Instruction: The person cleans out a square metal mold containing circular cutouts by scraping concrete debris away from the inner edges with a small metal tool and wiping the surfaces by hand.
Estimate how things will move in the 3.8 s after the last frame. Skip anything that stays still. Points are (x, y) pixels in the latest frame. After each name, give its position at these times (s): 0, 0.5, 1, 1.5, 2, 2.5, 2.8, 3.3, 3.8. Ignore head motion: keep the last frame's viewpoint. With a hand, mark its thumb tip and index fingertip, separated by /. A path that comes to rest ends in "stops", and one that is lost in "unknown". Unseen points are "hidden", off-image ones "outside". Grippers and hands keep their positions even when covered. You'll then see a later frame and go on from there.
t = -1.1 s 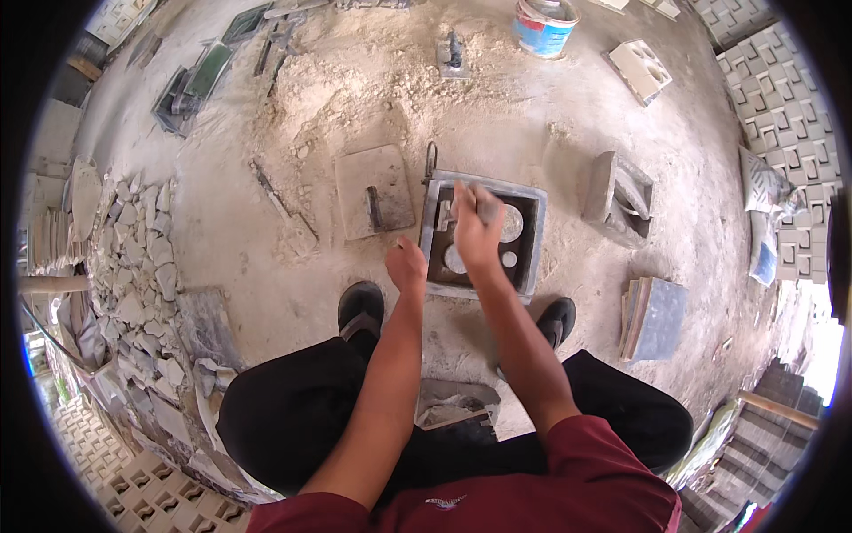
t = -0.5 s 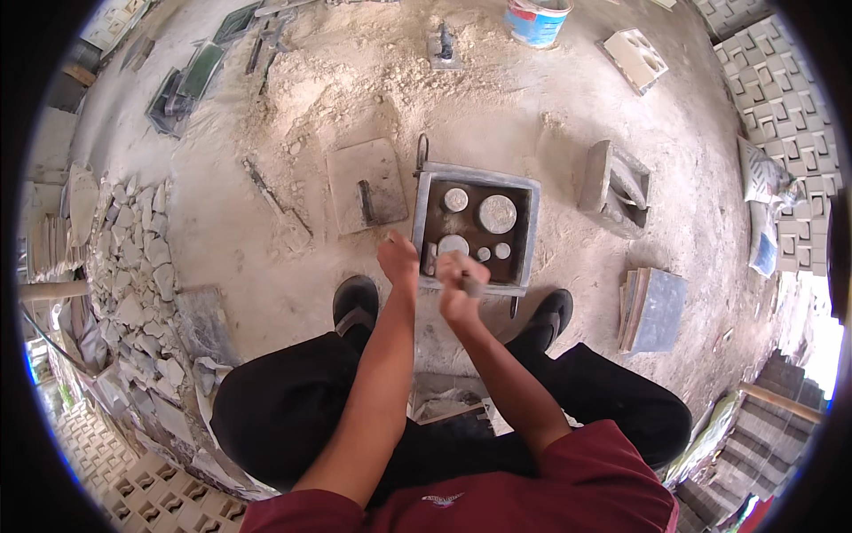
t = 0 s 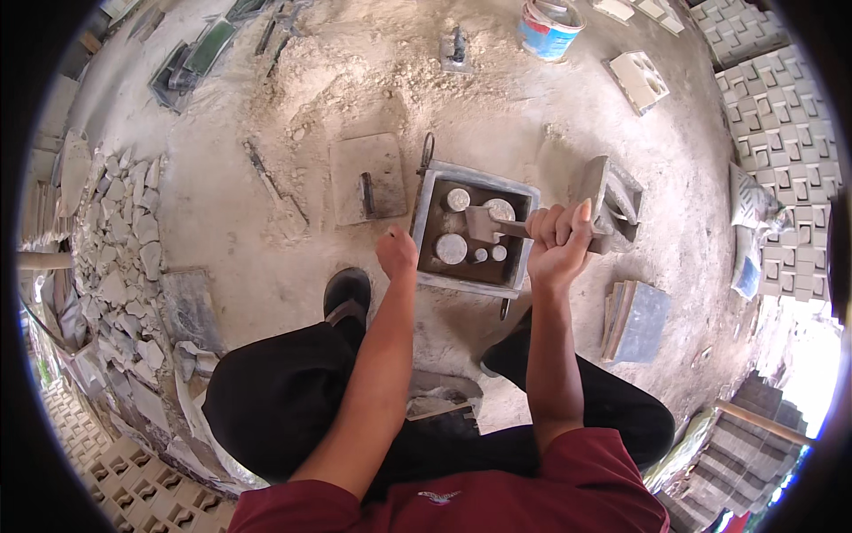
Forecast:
small metal hand tool with a flat head: (513, 228) (499, 226) (485, 213) (488, 204) (495, 170) (487, 182) (496, 187) (527, 195) (538, 189)
right hand: (578, 203)/(562, 242) (488, 204)/(494, 229) (496, 184)/(502, 215) (525, 185)/(526, 210) (515, 148)/(515, 172) (495, 169)/(494, 186) (536, 163)/(519, 188) (561, 187)/(552, 205) (564, 182)/(555, 203)

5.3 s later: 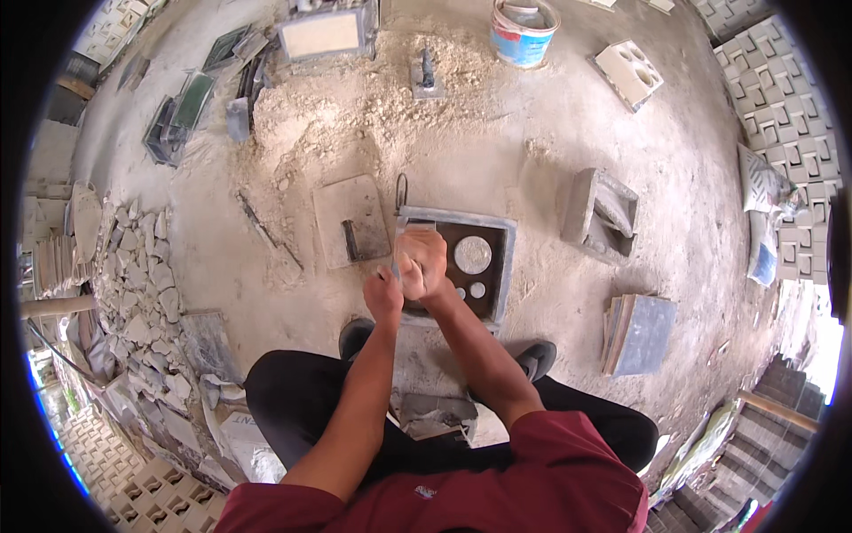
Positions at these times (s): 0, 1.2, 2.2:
small metal hand tool with a flat head: (415, 260) (502, 223) (449, 220)
right hand: (396, 247)/(411, 256) (528, 204)/(525, 226) (465, 205)/(457, 228)

